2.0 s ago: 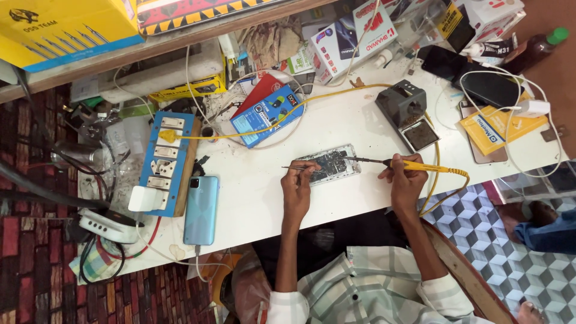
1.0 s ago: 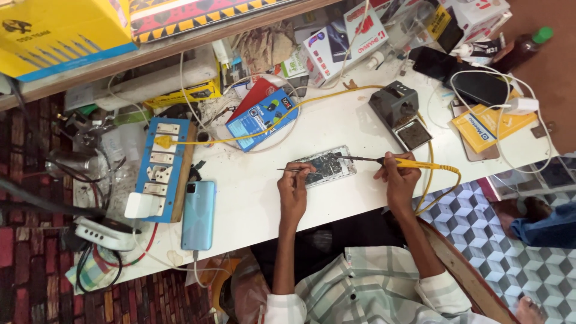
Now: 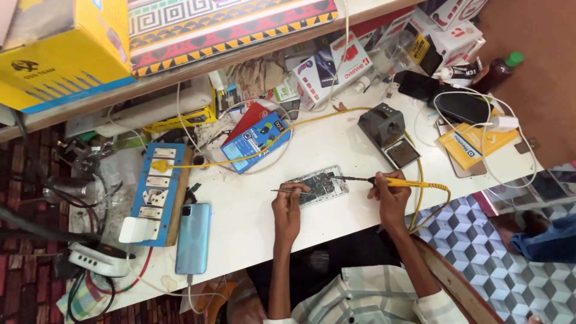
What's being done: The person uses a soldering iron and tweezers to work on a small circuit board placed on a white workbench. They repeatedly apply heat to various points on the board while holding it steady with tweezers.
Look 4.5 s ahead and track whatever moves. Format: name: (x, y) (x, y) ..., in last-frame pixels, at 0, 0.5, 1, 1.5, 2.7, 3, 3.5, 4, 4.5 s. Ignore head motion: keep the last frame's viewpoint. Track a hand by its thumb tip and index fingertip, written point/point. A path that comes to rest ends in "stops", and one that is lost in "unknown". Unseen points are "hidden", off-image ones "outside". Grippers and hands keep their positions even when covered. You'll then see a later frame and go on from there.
metal tweezers: (291, 191) (289, 191) (288, 194) (290, 195) (507, 209) (517, 247) (270, 190) (289, 192) (289, 193)
left hand: (298, 188)/(304, 188) (296, 189)/(302, 190) (296, 190)/(301, 191) (297, 191)/(304, 190) (454, 218)/(469, 202) (481, 248)/(508, 250) (273, 187)/(280, 182) (293, 190)/(302, 187) (295, 189)/(301, 189)

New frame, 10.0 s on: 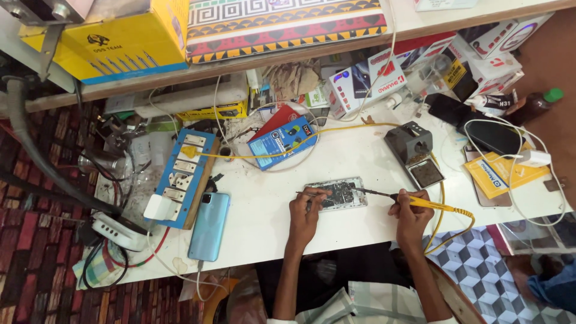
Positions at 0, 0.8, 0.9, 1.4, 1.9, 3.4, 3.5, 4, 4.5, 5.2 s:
yellow soldering iron: (414, 201) (415, 201) (415, 202) (416, 202) (414, 201) (420, 203) (420, 204) (421, 203) (427, 205) (418, 203)
metal tweezers: (312, 193) (312, 193) (311, 193) (312, 194) (313, 192) (296, 181) (299, 180) (316, 154) (338, 158) (313, 168)
opened phone with exposed circuit board: (337, 193) (337, 193) (337, 193) (337, 193) (337, 193) (338, 191) (339, 191) (347, 183) (348, 188) (339, 191)
left hand: (321, 193)/(327, 195) (320, 193)/(326, 194) (320, 192)/(326, 194) (321, 193)/(326, 194) (322, 193)/(328, 193) (298, 176)/(303, 173) (302, 173)/(307, 170) (321, 150)/(326, 148) (345, 151)/(350, 152) (313, 162)/(320, 161)
right hand: (403, 191)/(404, 200) (404, 192)/(403, 199) (405, 192)/(403, 200) (405, 191)/(404, 199) (403, 191)/(402, 197) (407, 192)/(408, 202) (408, 192)/(409, 202) (410, 190)/(410, 201) (415, 193)/(415, 204) (403, 192)/(406, 204)

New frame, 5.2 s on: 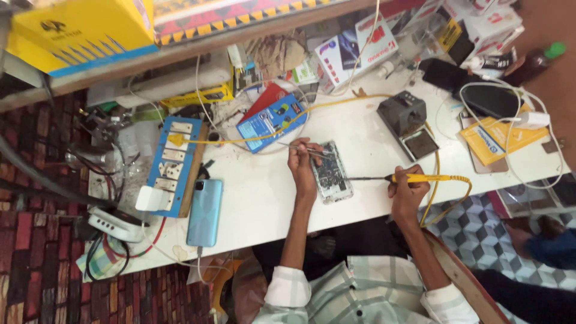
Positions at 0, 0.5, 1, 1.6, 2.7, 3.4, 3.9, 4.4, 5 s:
yellow soldering iron: (412, 178) (411, 179) (407, 176) (408, 175) (397, 177) (404, 176) (399, 172) stops
metal tweezers: (302, 149) (297, 157) (298, 166) (302, 170) (292, 173) (290, 172) (300, 174) (301, 174) (298, 178)
left hand: (302, 144)/(310, 141) (299, 150)/(302, 142) (304, 164)/(309, 158) (306, 167)/(315, 168) (291, 168)/(304, 165) (291, 169)/(303, 167) (306, 173)/(312, 168) (307, 173)/(314, 169) (304, 175)/(312, 176)
right hand: (397, 168)/(401, 179) (397, 166)/(399, 178) (395, 164)/(398, 174) (395, 165)/(396, 174) (385, 170)/(385, 175) (389, 168)/(389, 175) (384, 165)/(385, 169) stops

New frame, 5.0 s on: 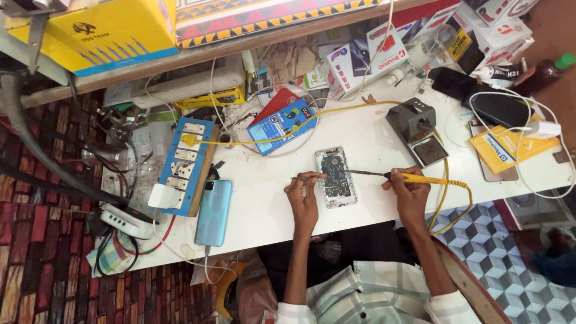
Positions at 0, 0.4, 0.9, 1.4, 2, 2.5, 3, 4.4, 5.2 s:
yellow soldering iron: (409, 178) (425, 181) (424, 189) (417, 190) (418, 190) (415, 191) (414, 190) (418, 193) (418, 193)
left hand: (314, 175)/(322, 176) (314, 178)/(322, 179) (315, 182)/(324, 185) (318, 185)/(327, 187) (318, 184)/(325, 186) stops
right hand: (394, 170)/(395, 175) (412, 172)/(409, 178) (414, 178)/(410, 186) (407, 178)/(404, 187) (406, 178)/(403, 186) (404, 179)/(401, 186) (403, 179)/(401, 186) (407, 181)/(406, 189) (407, 180)/(407, 188)

